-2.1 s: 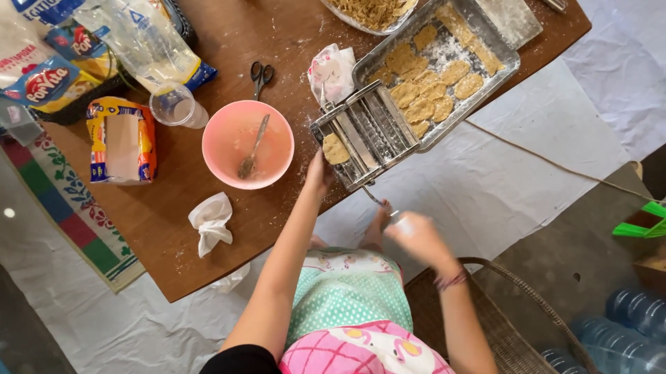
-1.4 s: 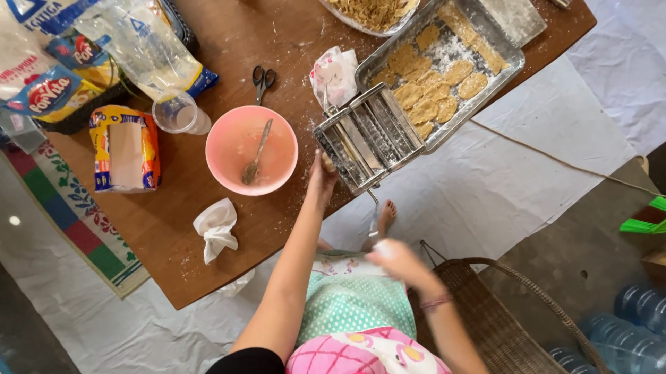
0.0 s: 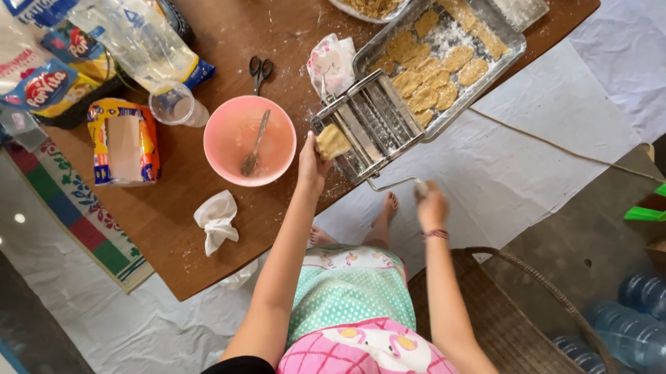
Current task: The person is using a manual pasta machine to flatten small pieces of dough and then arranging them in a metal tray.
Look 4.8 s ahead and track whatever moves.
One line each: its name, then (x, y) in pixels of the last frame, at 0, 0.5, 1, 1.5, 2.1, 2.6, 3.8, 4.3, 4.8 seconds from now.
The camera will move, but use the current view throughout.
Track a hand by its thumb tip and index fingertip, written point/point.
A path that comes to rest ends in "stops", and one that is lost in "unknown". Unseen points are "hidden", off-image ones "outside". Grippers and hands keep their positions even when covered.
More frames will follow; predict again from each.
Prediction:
pasta machine crank handle: (408, 182) (381, 219) (376, 196) (416, 189) (384, 203) stops
flattened dough piece: (332, 141) (336, 143) (341, 137) (324, 157) (389, 180) (564, 165) (547, 12) outside outside
left hand: (313, 132)/(321, 140) (332, 146)/(336, 148) (329, 140)/(333, 138) (311, 148)/(316, 152) (388, 175)/(388, 184) (585, 154)/(561, 159) outside/(533, 1) outside outside
right hand: (412, 188)/(420, 190) (377, 250)/(385, 249) (376, 213)/(382, 203) (417, 206)/(426, 201) (411, 223)/(408, 206) (541, 169)/(543, 163) (546, 27)/(541, 25) (541, 5)/(533, 7) outside

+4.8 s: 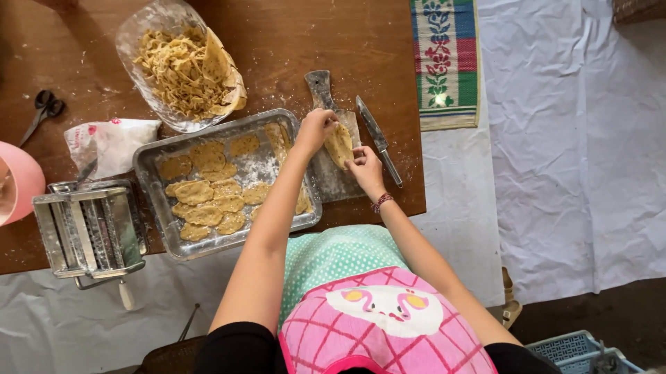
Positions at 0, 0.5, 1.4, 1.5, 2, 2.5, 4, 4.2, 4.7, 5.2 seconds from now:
metal kitchen knife: (379, 140) (379, 139) (348, 154) (347, 156) (351, 170) (365, 197) (372, 137) stops
left hand: (338, 124)/(338, 120) (325, 135)/(329, 129) (339, 158)/(335, 134) (339, 157)/(335, 134) (338, 156)/(335, 134) (338, 156)/(335, 132) (128, 130)/(120, 127) (120, 130)/(121, 138) (132, 141)/(131, 136) (148, 148)/(147, 143)
right hand: (345, 158)/(352, 150) (379, 168)/(390, 157) (347, 170)/(357, 172) (346, 169)/(356, 174) (353, 186)/(361, 192) (369, 223)/(378, 231) (351, 170)/(353, 158) (345, 167)/(346, 155) (334, 169)/(333, 160) (336, 171)/(334, 164)

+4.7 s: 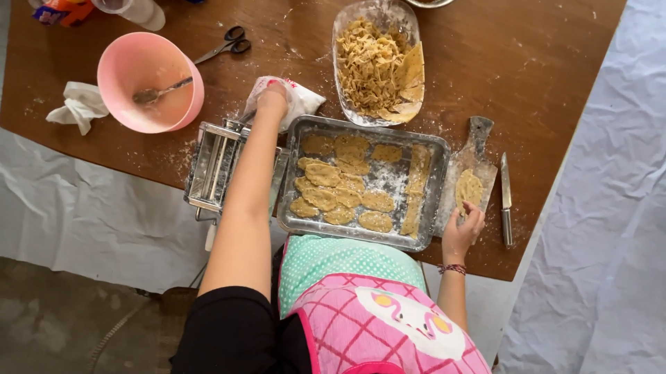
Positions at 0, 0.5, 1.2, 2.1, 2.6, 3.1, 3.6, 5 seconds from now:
flattened dough piece: (467, 190) (467, 190) (467, 190) (467, 190) (452, 194) (456, 192) (457, 198) (415, 200)
left hand: (281, 103)/(278, 96) (317, 123)/(317, 118) (464, 191)/(466, 189) (466, 236)/(462, 203) (455, 231)/(449, 226) (451, 225)/(452, 219) (461, 209)/(462, 202) (412, 208)/(420, 205)
right hand: (457, 210)/(463, 203) (459, 213)/(463, 207) (495, 262)/(498, 256) (492, 241)/(492, 236) (461, 190)/(467, 180) (463, 187)/(468, 177) (465, 203)/(472, 184) (413, 206)/(426, 184)

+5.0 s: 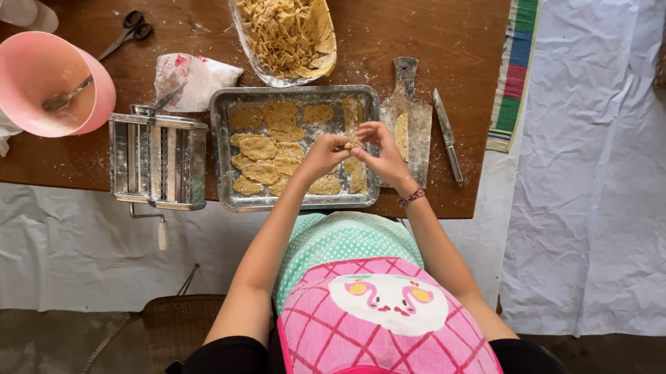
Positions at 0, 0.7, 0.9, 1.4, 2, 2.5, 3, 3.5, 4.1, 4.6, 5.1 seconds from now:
flattened dough piece: (350, 146) (355, 160) (355, 166) (355, 165) (355, 179) stops
narrow dough strip: (402, 134) (402, 134) (402, 134) (402, 134) (399, 139) (399, 142) (382, 140) (371, 139) (355, 143) (353, 147) (349, 147)
left hand: (352, 157)/(359, 152) (356, 153)/(358, 146) (356, 156)/(358, 150) (351, 157)/(352, 151) (349, 156)/(350, 148) (358, 155)/(359, 146) (389, 166)/(382, 126) (371, 154)/(370, 159) (356, 158)/(353, 169) (351, 161)/(341, 175) (353, 161)/(343, 161)
right hand: (349, 152)/(358, 128) (351, 178)/(359, 156) (352, 185)/(356, 164) (351, 188)/(352, 168) (400, 126)/(404, 114) (397, 128)/(401, 123) (385, 149)/(384, 132) (372, 145)/(374, 131) (364, 143)/(365, 131) (360, 146)/(361, 134) (346, 156)/(345, 144)

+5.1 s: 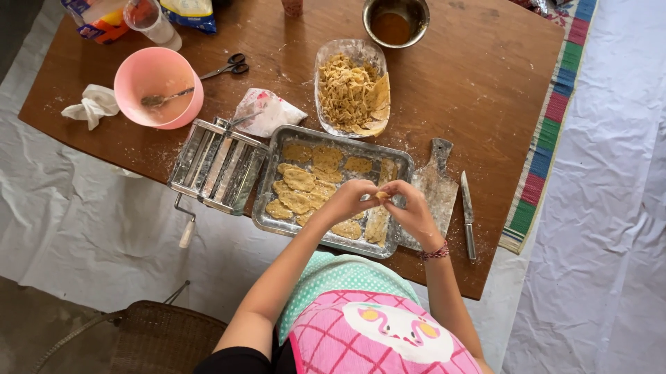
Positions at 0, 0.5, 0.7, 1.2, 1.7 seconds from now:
narrow dough strip: (381, 195) (377, 195) (371, 208) (380, 190) (384, 187)
left hand: (382, 208)/(373, 206) (382, 190)/(382, 187) (376, 195)/(376, 191) (390, 178)/(390, 172) (355, 179)/(352, 163)
right hand: (378, 201)/(380, 190) (371, 209)/(373, 211) (367, 219)/(366, 220) (373, 203)/(369, 204) (381, 233)/(375, 235)

